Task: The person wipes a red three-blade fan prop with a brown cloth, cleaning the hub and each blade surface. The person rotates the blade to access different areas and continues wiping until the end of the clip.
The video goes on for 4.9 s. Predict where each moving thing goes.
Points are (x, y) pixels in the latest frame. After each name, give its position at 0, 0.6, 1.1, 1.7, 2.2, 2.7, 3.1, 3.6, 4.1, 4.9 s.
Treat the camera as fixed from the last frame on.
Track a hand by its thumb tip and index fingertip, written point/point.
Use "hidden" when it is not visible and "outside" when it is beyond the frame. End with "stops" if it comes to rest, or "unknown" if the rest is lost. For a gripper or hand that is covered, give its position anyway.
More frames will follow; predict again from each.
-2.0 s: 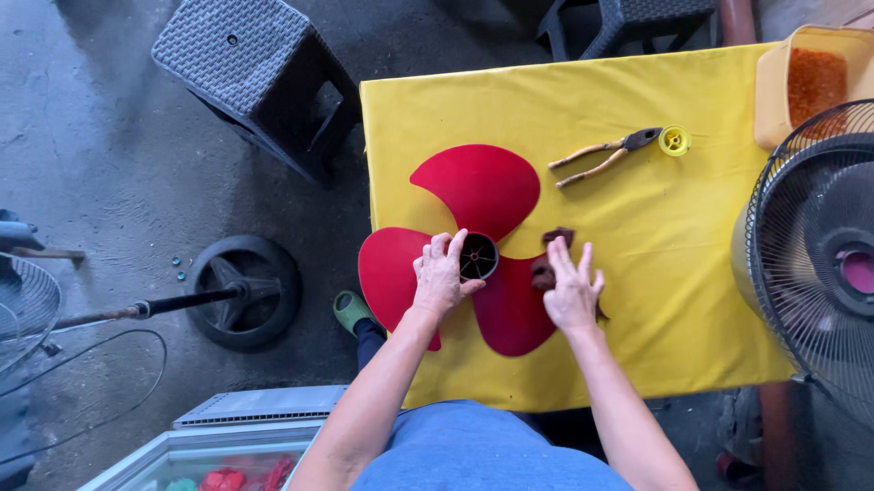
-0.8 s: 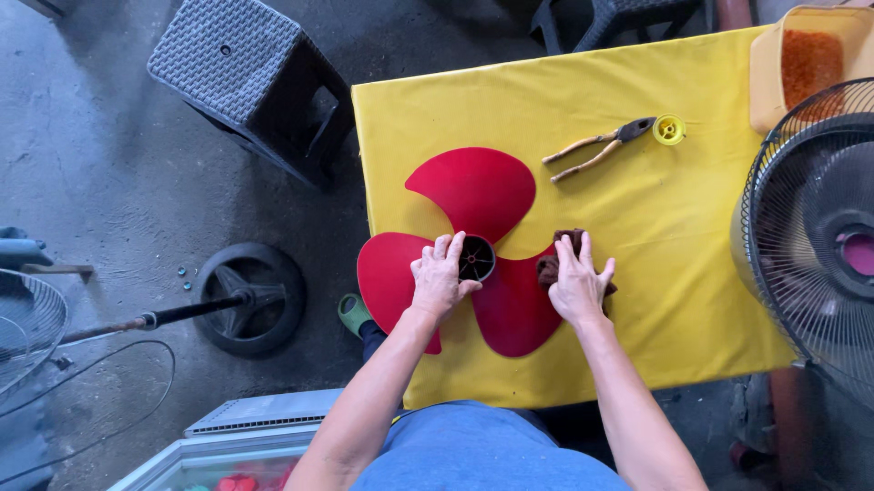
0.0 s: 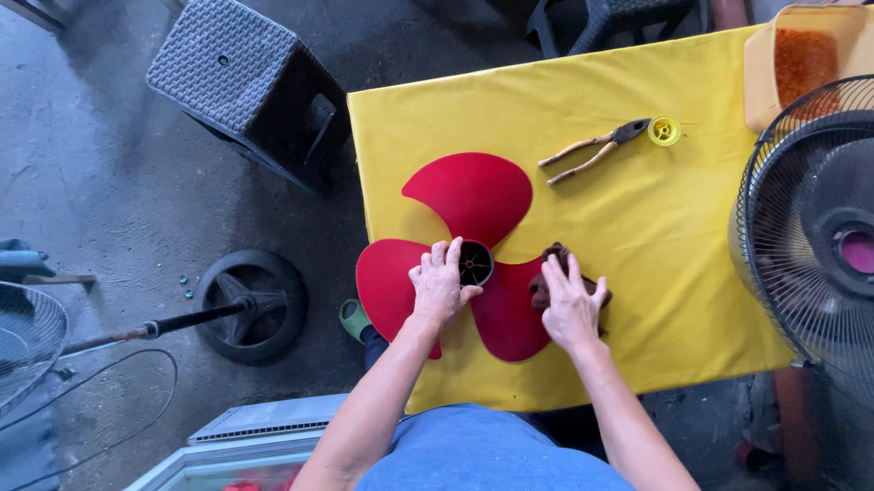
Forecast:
brown cloth: (553, 282) (551, 283) (560, 279) (614, 273) (600, 282) (602, 277) (594, 271) (574, 260) (567, 261) (561, 265)
left hand: (478, 294)/(457, 239) (478, 296)/(456, 240) (480, 297)/(457, 242) (501, 291)/(484, 231) (529, 267)/(525, 270) (535, 267)/(531, 265) (539, 275)/(536, 273) (537, 286)/(536, 281) (531, 285)/(530, 283) (528, 291)/(526, 288)
right hand: (560, 303)/(546, 264) (557, 305)/(550, 261) (562, 302)/(558, 256) (614, 270)/(636, 249) (638, 317)/(620, 320) (602, 300)/(618, 298) (606, 285)/(606, 270) (567, 258)/(563, 258) (568, 279)/(564, 261) (551, 275)/(553, 263)

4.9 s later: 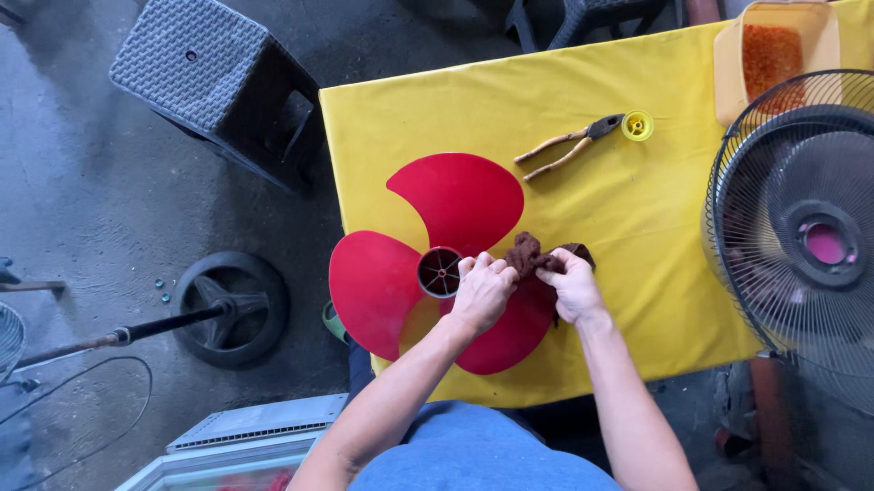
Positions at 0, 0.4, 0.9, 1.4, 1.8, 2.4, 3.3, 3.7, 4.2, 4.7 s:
red three-blade fan prop: (441, 271) (442, 257) (454, 243) (475, 273) (472, 278) stops
brown cloth: (544, 259) (543, 257) (610, 270) (591, 296) (570, 297) (569, 303) (583, 304) (581, 304) (572, 307) (561, 313)
left hand: (511, 286)/(509, 282) (495, 269)/(497, 248) (457, 270)/(448, 239) (485, 306)/(482, 247) (481, 306)/(480, 246) (477, 314)/(485, 250) (477, 310)/(484, 250) (475, 310)/(483, 251) (468, 318)/(483, 248) (467, 318)/(483, 253)
right hand: (534, 269)/(536, 257) (536, 263)/(538, 258) (675, 263)/(677, 256) (551, 296)/(549, 268) (520, 306)/(508, 279) (523, 314)/(508, 283) (538, 301)/(526, 271) (543, 293)/(531, 265) (527, 309)/(520, 273) (513, 324)/(492, 306)

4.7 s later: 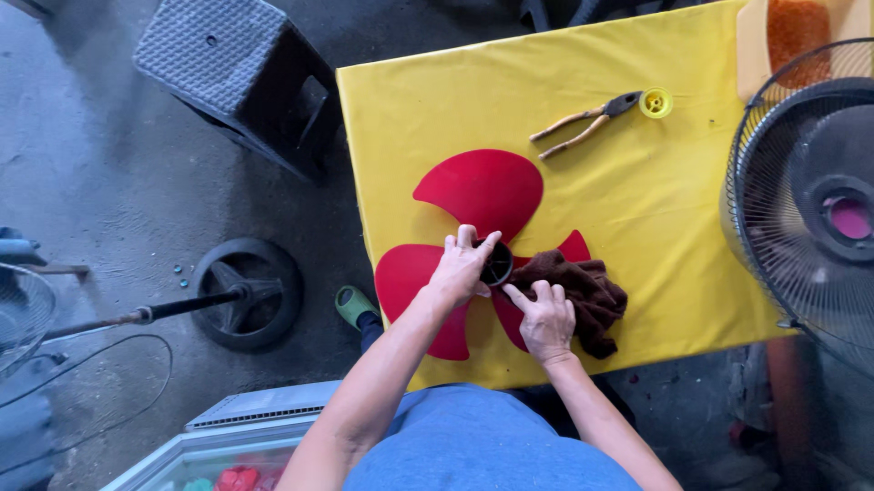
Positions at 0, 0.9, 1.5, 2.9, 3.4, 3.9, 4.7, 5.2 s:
red three-blade fan prop: (492, 262) (493, 263) (490, 264) (493, 256) (493, 253) (517, 273) (520, 226) (515, 222)
brown cloth: (576, 295) (562, 302) (573, 313) (601, 266) (573, 273) (600, 318) (525, 293) (550, 326)
left hand: (481, 298)/(499, 233) (473, 294)/(501, 235) (469, 294)/(498, 236) (474, 286)/(500, 228) (476, 281)/(496, 223) (436, 293)/(426, 240) (440, 322)/(439, 265) (435, 319)/(437, 267)
right hand: (527, 304)/(507, 287) (517, 347)/(500, 318) (526, 360)/(520, 331) (530, 299)/(548, 267) (502, 309)/(500, 278) (579, 355)/(582, 344) (459, 281)/(471, 251) (520, 344)/(515, 323)

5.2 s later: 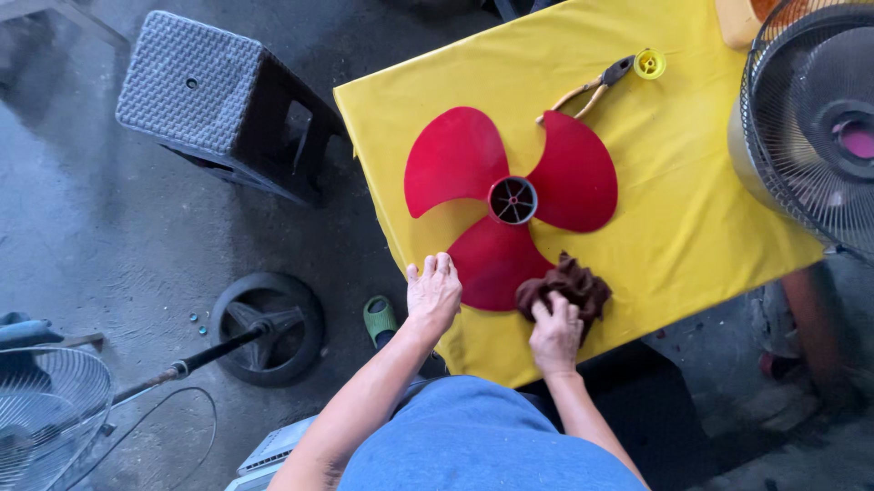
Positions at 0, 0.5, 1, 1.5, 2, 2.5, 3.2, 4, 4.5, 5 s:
red three-blade fan prop: (512, 200) (491, 198) (481, 218) (480, 225) (505, 224) (509, 244) (500, 232) (514, 236) (520, 240) (516, 251)
brown cloth: (567, 295) (570, 297) (576, 318) (564, 274) (552, 274) (550, 289) (666, 254) (564, 247) (576, 244) (559, 267)
left hand: (454, 311)/(445, 260) (489, 241)/(455, 212) (489, 258)/(453, 225) (493, 254)/(453, 238) (509, 259)/(475, 223) (511, 276)/(480, 242) (503, 266)/(472, 231) (503, 273)/(481, 242) (505, 273)/(491, 237) (506, 287)/(489, 246)
right hand: (541, 318)/(532, 299) (538, 325)/(525, 307) (609, 290)/(598, 284) (579, 280)/(572, 263) (546, 245)/(548, 242) (532, 256)/(521, 249) (733, 242)/(705, 229) (555, 272)/(524, 243) (536, 264)/(536, 258) (540, 284)/(520, 273)

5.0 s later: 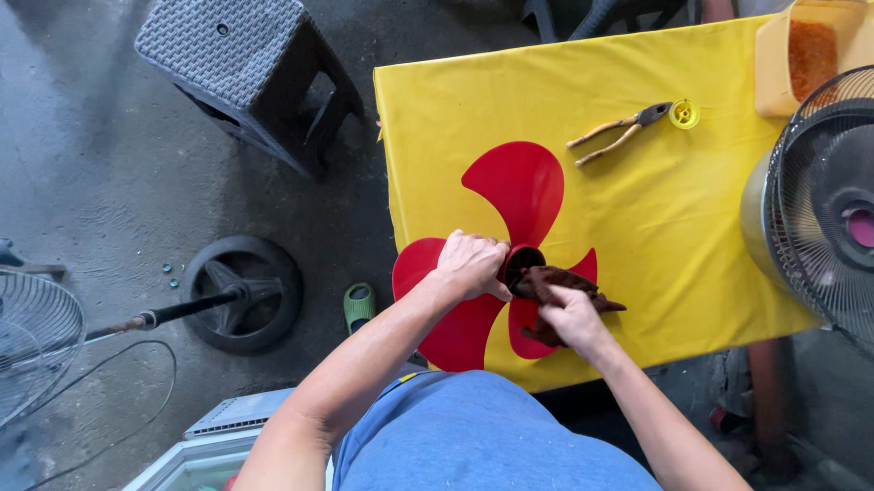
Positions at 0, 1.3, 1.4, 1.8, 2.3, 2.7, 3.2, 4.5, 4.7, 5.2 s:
red three-blade fan prop: (523, 270) (548, 287) (553, 284) (543, 283) (540, 280) (515, 261) (477, 247) stops
brown cloth: (560, 295) (546, 348) (549, 343) (530, 344) (534, 342) (535, 330) (561, 336) (559, 302) (560, 296) (522, 306)
left hand: (506, 303)/(497, 260) (527, 321)/(527, 265) (529, 317)/(528, 260) (521, 312)/(518, 266) (523, 313)/(517, 254) (502, 295)/(490, 246) (472, 271)/(448, 247) (539, 245)/(532, 249) (575, 314)/(583, 306) (454, 265)/(420, 227)
right hand: (538, 307)/(521, 292) (554, 323)/(538, 312) (561, 320)/(543, 308) (551, 323)/(545, 310) (538, 316)/(524, 301) (553, 308)/(528, 300) (608, 297)/(546, 299) (614, 306)/(598, 289) (592, 295)/(588, 275) (523, 288)/(517, 268)

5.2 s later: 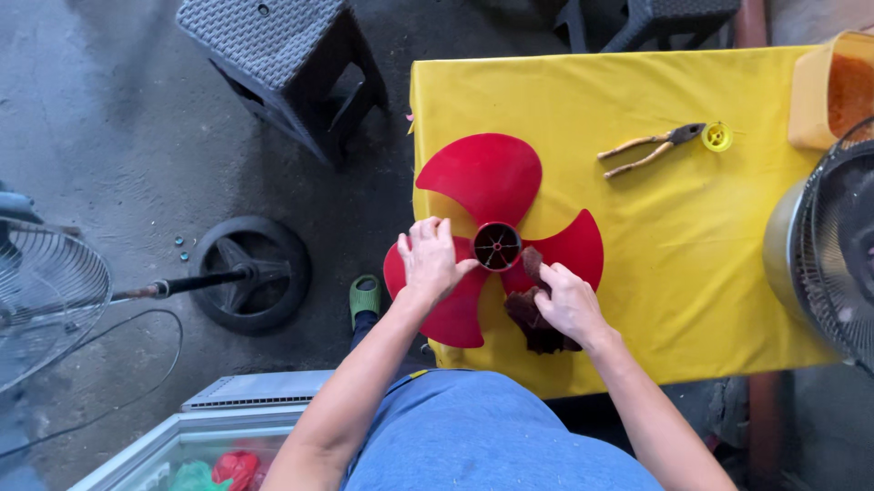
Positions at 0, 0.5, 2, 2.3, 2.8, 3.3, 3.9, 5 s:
red three-blade fan prop: (496, 247) (493, 250) (549, 261) (545, 268) (541, 276) (551, 273) (539, 279) (478, 243)
brown cloth: (537, 311) (525, 311) (568, 308) (556, 322) (559, 328) (553, 323) (563, 330) (555, 299)
left hand: (474, 263)/(445, 221) (484, 285)/(468, 236) (545, 276)/(515, 259) (537, 284)/(510, 262) (533, 291)/(502, 274) (542, 283)/(516, 267) (533, 292)/(503, 275) (476, 256)/(447, 246)
right hand: (540, 293)/(536, 273) (510, 278)/(506, 261) (576, 269)/(573, 262) (557, 289)/(552, 276) (566, 302)/(560, 290) (561, 292)/(557, 283) (581, 295)/(579, 279) (600, 299)/(584, 257)

